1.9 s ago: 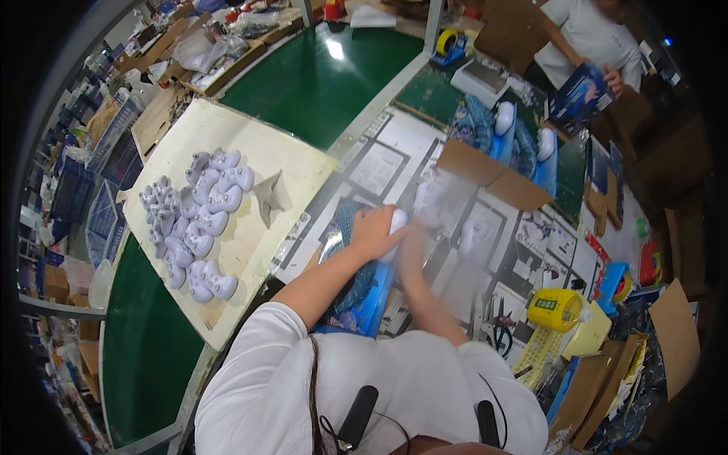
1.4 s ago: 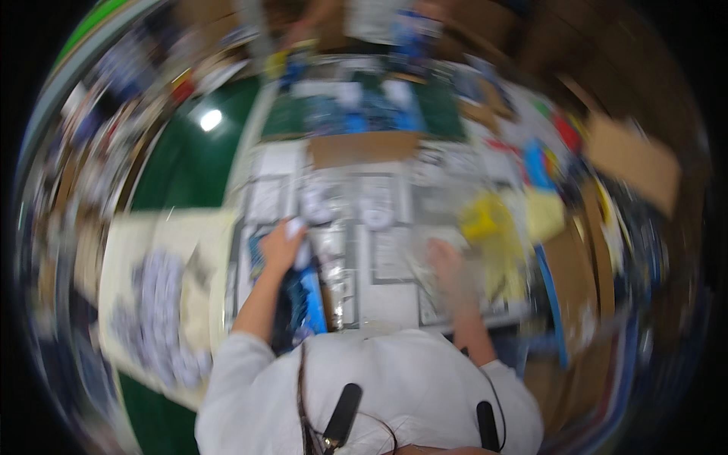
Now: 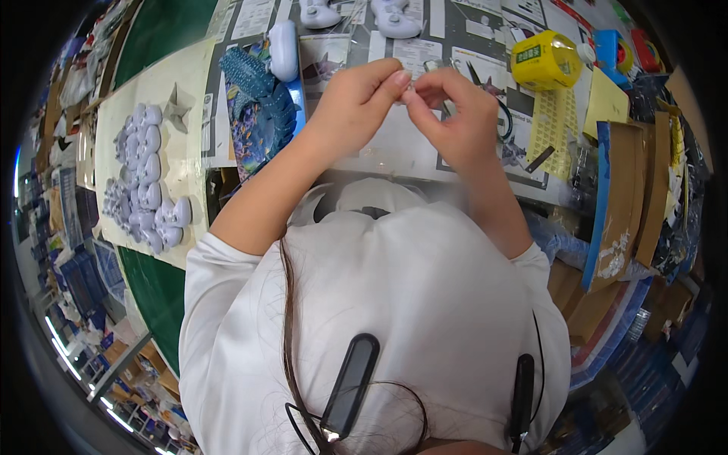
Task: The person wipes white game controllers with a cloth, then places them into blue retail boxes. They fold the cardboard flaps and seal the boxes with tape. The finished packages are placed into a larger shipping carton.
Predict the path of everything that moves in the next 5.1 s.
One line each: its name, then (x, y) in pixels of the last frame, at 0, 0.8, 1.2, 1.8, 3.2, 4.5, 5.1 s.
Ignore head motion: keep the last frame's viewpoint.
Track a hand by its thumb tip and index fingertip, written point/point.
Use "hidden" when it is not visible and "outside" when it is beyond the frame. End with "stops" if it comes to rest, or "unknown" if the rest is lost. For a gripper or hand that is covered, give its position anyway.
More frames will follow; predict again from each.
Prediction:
blue cardboard insert with toy creature: (262, 108) (276, 122) (265, 126) (268, 132) (268, 127) (276, 128) (241, 94)
white game controller: (283, 50) (283, 48) (269, 54) (267, 54) (267, 51) (275, 51) outside
left hand: (407, 78)/(403, 88) (293, 42)/(267, 38) (286, 39)/(275, 36) (291, 40)/(278, 34) (296, 52)/(273, 36) (303, 55)/(278, 36) (257, 5)/outside
right hand: (407, 99)/(412, 79) (315, 68)/(315, 68) (307, 67)/(307, 68) (303, 73)/(304, 78) (299, 70)/(305, 71) (308, 76)/(306, 83) (270, 116)/(290, 64)

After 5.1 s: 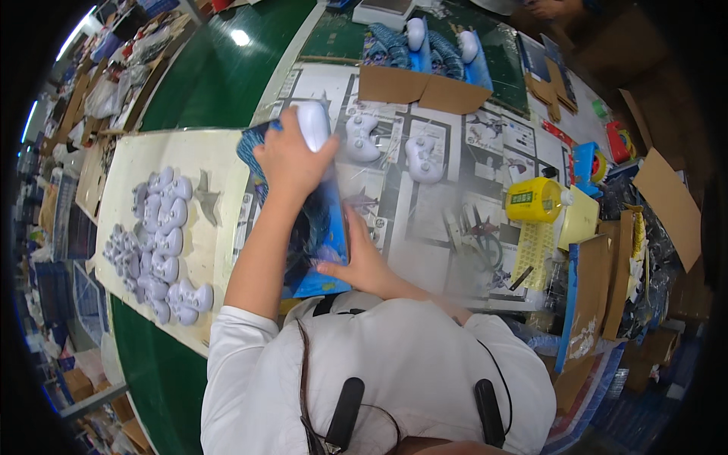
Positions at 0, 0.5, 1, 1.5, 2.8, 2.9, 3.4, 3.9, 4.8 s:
blue cardboard insert with toy creature: (305, 222) (571, 76) (512, 61) (489, 77) stops
white game controller: (314, 127) (591, 62) (516, 56) hidden hidden hidden hidden hidden hidden
white game controller: (196, 296) (196, 296) (196, 296) hidden (189, 282) (186, 269) (317, 247) (349, 237) (314, 240)
left hand: (334, 141)/(293, 110) (357, 195)/(359, 154) (275, 257)/(269, 241) (285, 275)/(279, 260) (197, 280)/(174, 261) (191, 264)/(170, 247) (306, 221)/(342, 208) (346, 207)/(376, 204) (305, 216)/(330, 209)
right hand: (327, 248)/(347, 203) (586, 136)/(588, 131) (530, 96)/(533, 92) (533, 85)/(529, 86) (485, 254)/(486, 253) (502, 252)/(503, 252) (537, 269)/(538, 270) (521, 278)/(522, 279) (543, 245)/(548, 240)

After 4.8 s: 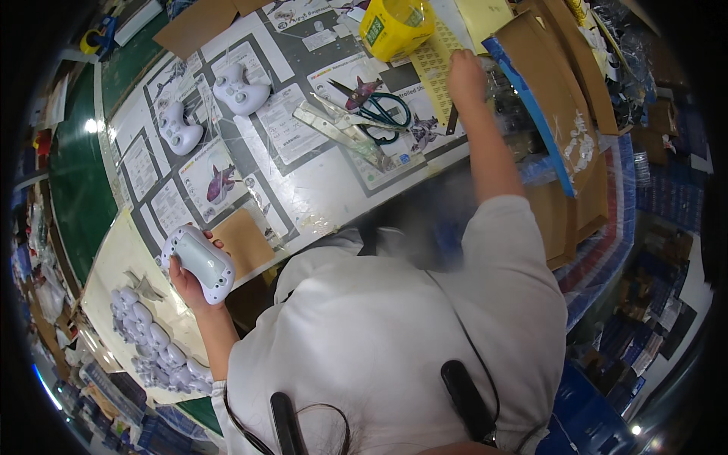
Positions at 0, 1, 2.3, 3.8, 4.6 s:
white game controller: (199, 263) (182, 325) (156, 345) (152, 358) (162, 337)
gray wiping cloth: (141, 286) (141, 286) (141, 286) (222, 215) (230, 188)
left hand: (171, 258)/(190, 225) (167, 316)/(208, 226) (169, 304)/(176, 248) (131, 361)/(147, 302) (138, 322)/(158, 287)
right hand: (455, 63)/(458, 55) (228, 193)/(233, 196) (217, 216)/(217, 210) (160, 278)/(161, 282) (165, 242)/(163, 241)

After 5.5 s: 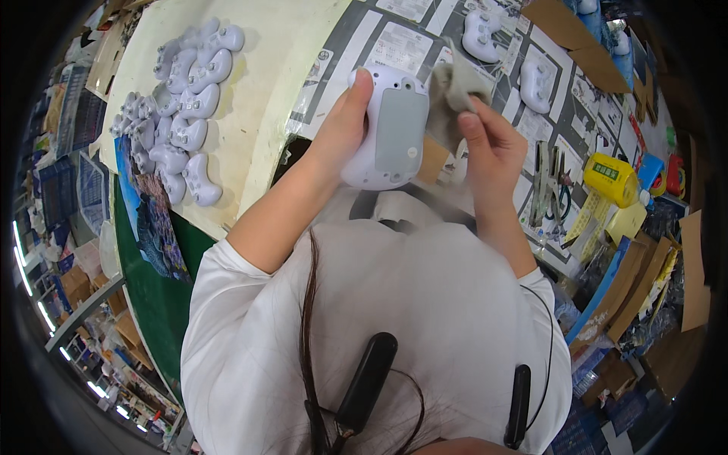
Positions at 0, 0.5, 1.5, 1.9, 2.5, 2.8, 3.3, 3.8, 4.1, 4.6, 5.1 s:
white game controller: (389, 127) (384, 134) (392, 131) (400, 132) (398, 113) (395, 90) (438, 94) (438, 98) (448, 108) (424, 83) (450, 115)
gray wiping cloth: (457, 91) (433, 116) (455, 90) (463, 86) (466, 89) (444, 117) (507, 85) (499, 102) (504, 70) (443, 112) (474, 161)
left hand: (358, 71)/(407, 90) (360, 69)/(414, 89) (399, 74)/(414, 84) (391, 64)/(428, 85) (370, 44)/(435, 72) (375, 48)/(417, 67) (397, 57)/(437, 77) (469, 131)/(441, 85) (466, 141)/(441, 96) (415, 60)/(430, 92) (438, 103)/(435, 88)
right hand: (449, 129)/(450, 104) (444, 154)/(436, 131) (438, 127)/(440, 103) (448, 124)/(447, 100) (455, 141)/(451, 112) (394, 167)/(404, 124) (516, 110)/(504, 84) (492, 110)/(485, 88) (500, 119)/(493, 92) (421, 152)/(418, 127) (502, 114)/(489, 93)

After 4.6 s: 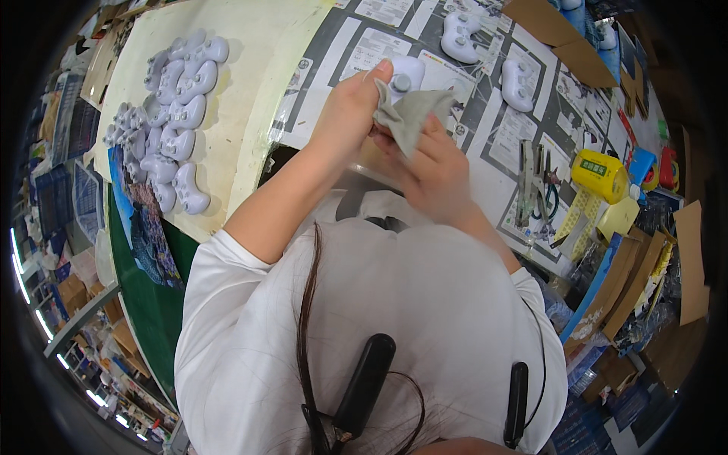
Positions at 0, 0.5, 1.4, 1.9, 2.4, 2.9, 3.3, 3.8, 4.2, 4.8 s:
white game controller: (400, 85) (428, 116) (413, 114) (397, 96) (421, 98) (419, 61) (436, 66) (436, 66) hidden hidden
gray wiping cloth: (409, 114) (443, 160) (493, 97) hidden hidden hidden hidden (576, 232) hidden hidden
blue cardboard insert with toy creature: (142, 220) (142, 220) (142, 220) (142, 220) (134, 247) (114, 231) (82, 186) (369, 42) (487, 106) (505, 121)
teal-handled scissors: (551, 190) (551, 190) (551, 190) (551, 190) (551, 190) (551, 190) (551, 190) (545, 181) (544, 174) (511, 92)
left hand: (382, 64)/(400, 94) (405, 105)/(406, 89) (412, 110)/(403, 105) (394, 100)/(377, 88) (173, 206)/(158, 208) (123, 271)/(121, 270) (79, 251)/(76, 238) (220, 30)/(232, 16) (338, 43)/(347, 27) (394, 70)/(402, 62)
right hand: (393, 154)/(388, 130) (473, 111)/(461, 91) (461, 133)/(458, 111) (584, 197)/(587, 203) (558, 158)/(574, 148) (408, 61)/(427, 39) (440, 109)/(443, 91) (542, 201)/(551, 198) (538, 184)/(548, 189) (502, 109)/(528, 94)

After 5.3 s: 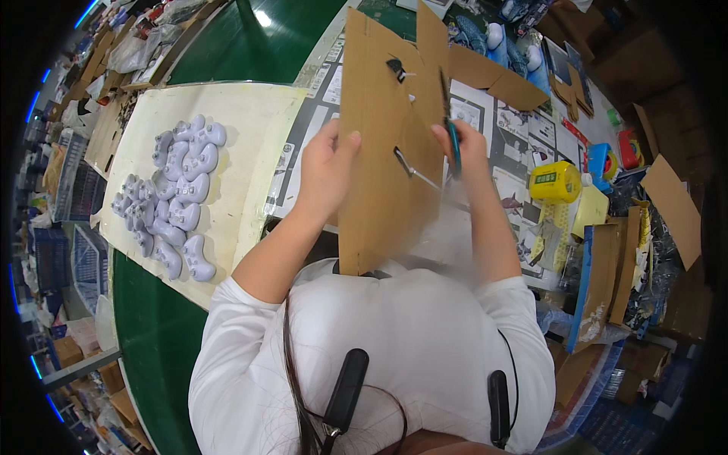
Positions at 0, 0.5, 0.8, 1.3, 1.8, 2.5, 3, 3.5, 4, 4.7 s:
blue cardboard insert with toy creature: (390, 136) (352, 91) (325, 87) (341, 109) (388, 120) (412, 128) (406, 135) (446, 171) (429, 141) (516, 172)
teal-handled scissors: (450, 127) (431, 146) (461, 167) (495, 194) (517, 214) stops
left hand: (355, 133)/(361, 127) (338, 90)/(344, 82) (318, 92)/(323, 83) (277, 138)/(283, 126) (313, 190)/(312, 191) (333, 169)/(325, 160) (310, 156)/(328, 107) (338, 162)/(353, 149) (416, 183)/(396, 141) (418, 198)/(421, 166)
right hand: (439, 133)/(447, 137) (424, 159)/(428, 160) (460, 162)/(465, 175) (477, 137)/(488, 118) (472, 143)/(486, 131) (476, 167)/(488, 154) (479, 172)/(490, 154) (500, 130)/(469, 127) (450, 172)/(456, 142) (468, 208)/(483, 191)

